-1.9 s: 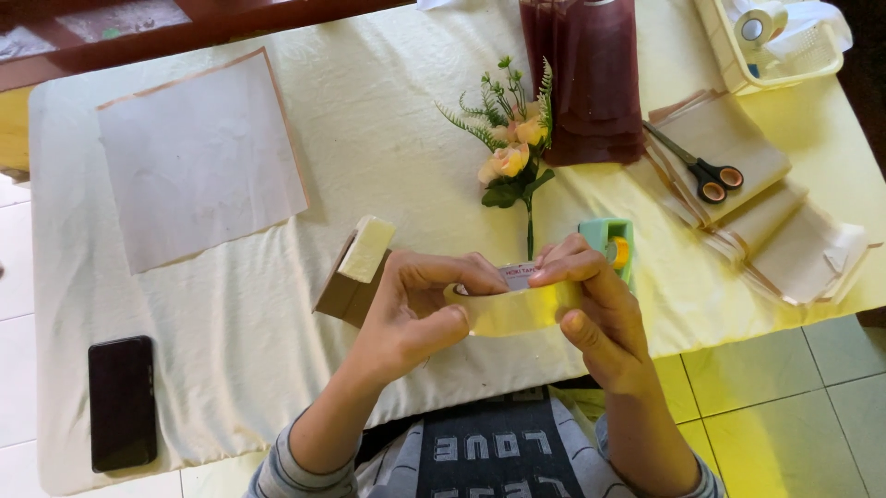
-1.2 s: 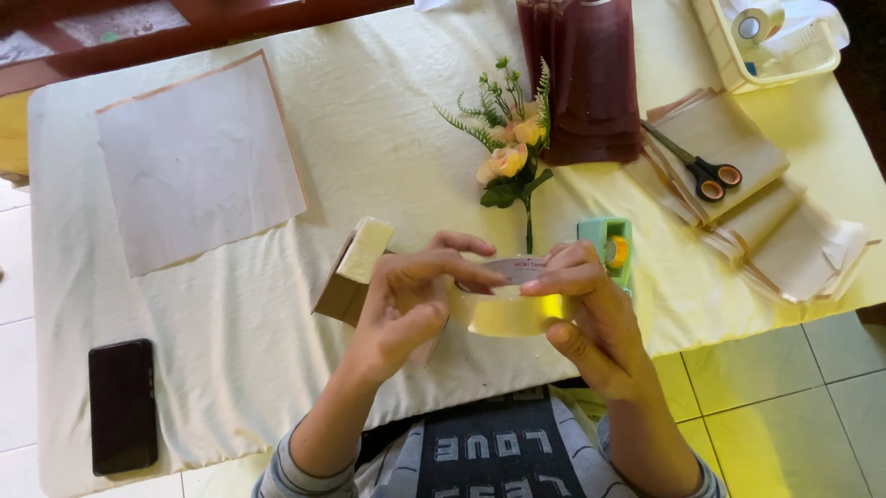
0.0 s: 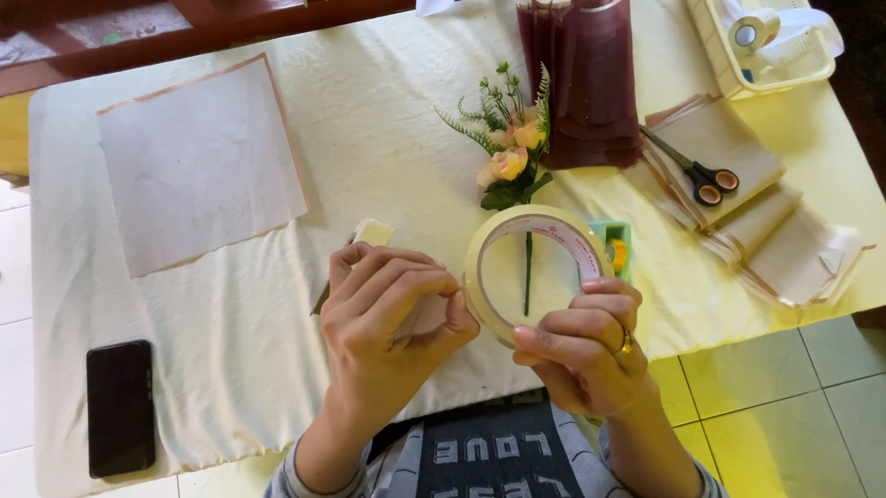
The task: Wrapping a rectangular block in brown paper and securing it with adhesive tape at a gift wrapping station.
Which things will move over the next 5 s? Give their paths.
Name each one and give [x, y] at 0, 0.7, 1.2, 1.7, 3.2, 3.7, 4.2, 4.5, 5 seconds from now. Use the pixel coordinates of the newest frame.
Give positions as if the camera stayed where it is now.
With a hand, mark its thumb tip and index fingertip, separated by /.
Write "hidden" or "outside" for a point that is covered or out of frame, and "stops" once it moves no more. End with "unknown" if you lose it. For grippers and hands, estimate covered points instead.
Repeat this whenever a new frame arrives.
roll of clear adhesive tape: [537, 275] [546, 269] [543, 278] [536, 303] [449, 418] [506, 376] [560, 334] [557, 326] [552, 320]
brown cardboard wrapping sheet: [415, 318] [415, 318] [415, 318] [415, 318] [415, 318] [415, 318] [415, 318] [361, 324] [354, 330]
white foam block: [371, 235] [371, 235] [371, 235] [371, 235] [371, 235] [371, 235] [371, 235] [357, 262] [354, 266]
left hand: [454, 278]/[449, 297] [479, 294]/[466, 269] [442, 269]/[457, 284] [403, 233]/[430, 230] unknown
right hand: [523, 349]/[524, 333] [525, 342]/[530, 331] [516, 350]/[517, 339] [549, 370]/[563, 360] [486, 460]/[473, 473] [512, 379]/[500, 385] [568, 343]/[565, 324] [566, 340]/[561, 313] [543, 325]/[541, 305]

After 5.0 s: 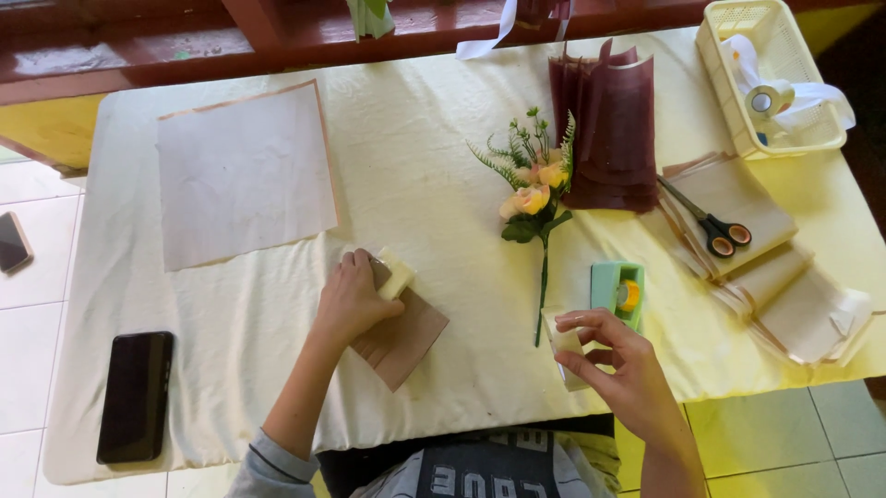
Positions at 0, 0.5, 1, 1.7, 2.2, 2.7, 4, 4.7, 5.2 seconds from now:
roll of clear adhesive tape: [568, 349] [552, 253] [536, 256] [585, 243] [614, 240] [626, 257] [624, 204] [620, 223] [597, 257]
brown cardboard wrapping sheet: [396, 329] hidden [516, 314] [552, 350] [573, 305] [573, 300] [594, 271] [578, 284] hidden
white foam block: [393, 274] [437, 275] [432, 307] [497, 289] [572, 231] [550, 241] [620, 343] [611, 357] [445, 252]
left hand: [394, 304]/[369, 279] [452, 281]/[390, 258] [502, 320]/[430, 248] [496, 351]/[467, 248] [588, 385]/[471, 231] [540, 300]/[480, 236] [543, 377]/[523, 323] [536, 384]/[525, 315] [455, 269]/[414, 228]
right hand: [559, 352]/[558, 332] [551, 264]/[560, 232] [505, 293]/[553, 226] [533, 303]/[612, 215] [568, 266]/[639, 227] [579, 269]/[633, 272] [579, 235]/[641, 188] [582, 253]/[658, 218] [561, 251]/[623, 221]

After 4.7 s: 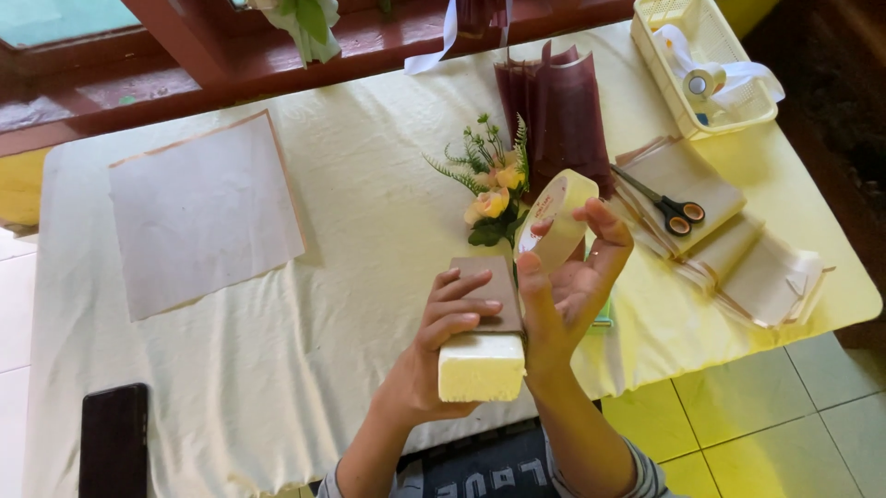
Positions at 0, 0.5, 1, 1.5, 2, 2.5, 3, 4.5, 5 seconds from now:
roll of clear adhesive tape: [555, 221] [549, 253] [542, 261] [536, 268] [529, 276] [501, 312] [502, 309] [493, 313] [522, 331]
brown cardboard wrapping sheet: [487, 293] [428, 254] [506, 256] [514, 242] [428, 202] [453, 210] [444, 210] [402, 203] [418, 209]
white foam block: [480, 368] [348, 279] [420, 274] [425, 271] [411, 283] [433, 294] [426, 297] [374, 299] [377, 307]
left hand: [498, 387]/[477, 322] [407, 285]/[364, 249] [461, 281]/[429, 236] [470, 289]/[428, 228] [430, 265]/[383, 261] [454, 271]/[446, 289] [458, 271]/[465, 301] [420, 273]/[368, 281] [417, 282]/[365, 283]
right hand: [523, 254]/[590, 212] [514, 252]/[569, 216] [521, 280]/[572, 214] [534, 272]/[591, 198] [550, 260]/[534, 260] [476, 296]/[476, 313] [472, 295]/[476, 308] [503, 350]/[517, 304] [517, 346]/[518, 311]

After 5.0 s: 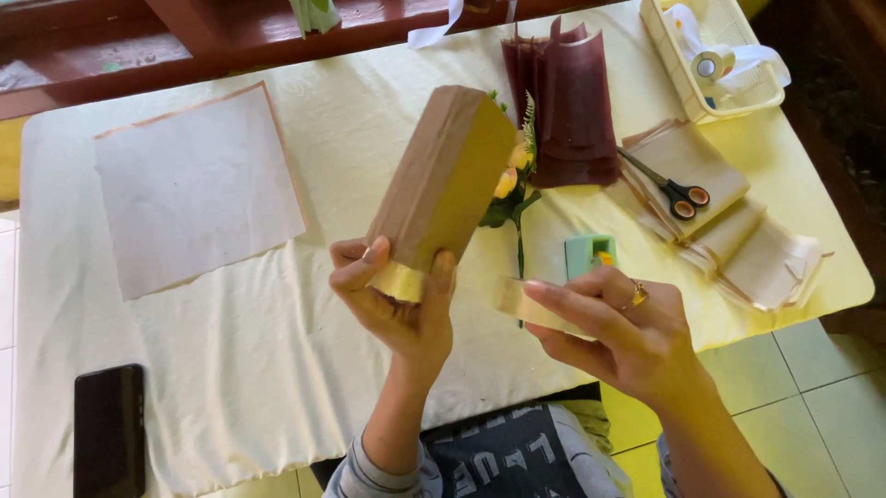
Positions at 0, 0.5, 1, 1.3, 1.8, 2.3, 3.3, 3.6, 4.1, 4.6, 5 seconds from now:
roll of clear adhesive tape: [545, 307] [525, 292] [537, 313] [542, 319] [544, 313] [527, 323] [537, 312] [536, 301] [511, 309] [518, 310] [510, 306]
brown cardboard wrapping sheet: [443, 180] [472, 188] [451, 178] [439, 164] [464, 177] [432, 165] [440, 178] [446, 182] [474, 194] [485, 197] [478, 201]
white foam block: [399, 281] [419, 277] [412, 276] [404, 268] [430, 278] [414, 259] [409, 270] [423, 278] [438, 284] [454, 284] [448, 290]
left hand: [439, 257]/[387, 256] [446, 260]/[403, 249] [443, 258]/[399, 257] [444, 247]/[399, 251] [466, 253]/[420, 256] [450, 232]/[406, 242] [450, 250]/[423, 272] [454, 255]/[419, 266] [468, 273]/[426, 264] [461, 288]/[429, 258] [446, 285]/[423, 268]
right hand: [538, 323]/[543, 287] [494, 294]/[486, 284] [505, 321]/[520, 263] [536, 319]/[520, 272] [549, 316]/[500, 282] [501, 299]/[487, 295] [502, 284]/[498, 292] [491, 278]/[498, 292] [483, 281]/[484, 281] [493, 283]/[499, 292] [486, 279]/[494, 289]

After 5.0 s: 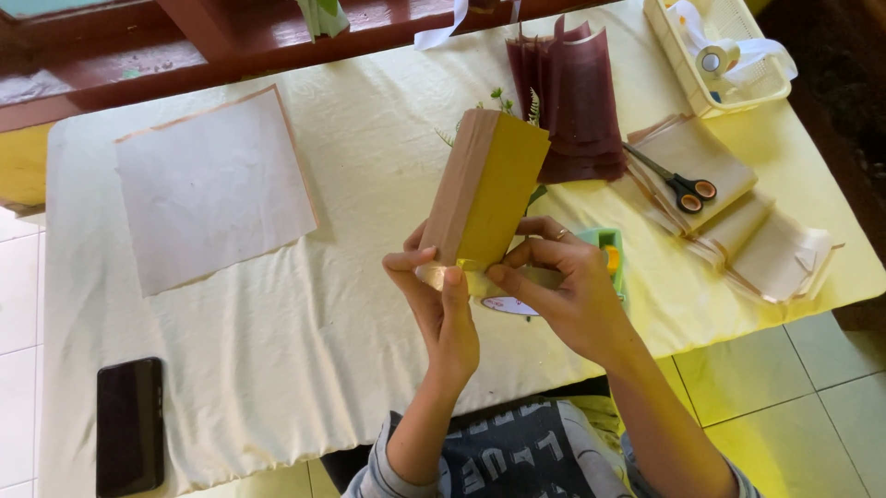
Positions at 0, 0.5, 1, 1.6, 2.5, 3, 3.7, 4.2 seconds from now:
roll of clear adhesive tape: [518, 293] [519, 282] [534, 294] [537, 283] [555, 293] [565, 288] [544, 290] [543, 279]
brown cardboard wrapping sheet: [486, 191] [469, 196] [460, 208] [471, 219] [423, 233] [440, 241] [464, 257] [476, 249]
white foam block: [457, 278] [441, 277] [450, 293] [460, 304] [453, 315] [468, 325] [475, 338] [475, 319]
left hand: [455, 272]/[432, 257] [448, 257]/[408, 242] [436, 270]/[401, 246] [421, 270]/[417, 248] [434, 266]/[442, 261] [422, 264]/[461, 249] [431, 287]/[473, 243] [456, 269]/[464, 244]
right hand: [494, 267]/[502, 277] [485, 276]/[492, 272] [498, 289]/[508, 274] [493, 289]/[501, 257] [573, 333]/[553, 279] [557, 296]/[567, 281] [514, 294]/[525, 280] [503, 289]/[523, 283]

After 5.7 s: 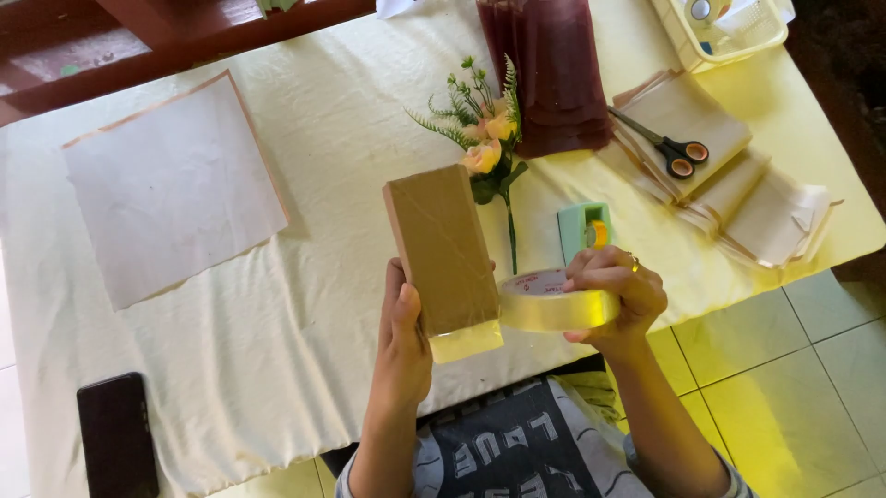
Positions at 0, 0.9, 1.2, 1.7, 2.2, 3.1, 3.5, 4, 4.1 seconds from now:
roll of clear adhesive tape: [558, 302] [544, 311] [555, 301] [558, 311] [563, 295] [548, 313] [541, 347] [587, 325] [586, 319]
brown cardboard wrapping sheet: [442, 250] [440, 246] [433, 244] [423, 240] [427, 245] [433, 235] [451, 255] [444, 269] [445, 267]
white foam block: [465, 342] [450, 331] [467, 329] [461, 329] [465, 339] hidden hidden [485, 356] [487, 353]
left hand: [411, 279]/[447, 245] [424, 285]/[438, 231] [458, 273]/[435, 253] [431, 269]/[441, 246] [407, 285]/[454, 257] [478, 312]/[445, 225] [443, 286]/[445, 288] [414, 295]/[456, 240] [415, 286]/[454, 236]
right hand: [560, 339]/[571, 290] [522, 337]/[535, 311] [557, 357]/[601, 256] [629, 340]/[603, 291] [619, 319]/[607, 280] [552, 390]/[593, 304] [585, 423]/[562, 332] [651, 349]/[617, 322] [648, 338]/[616, 321]

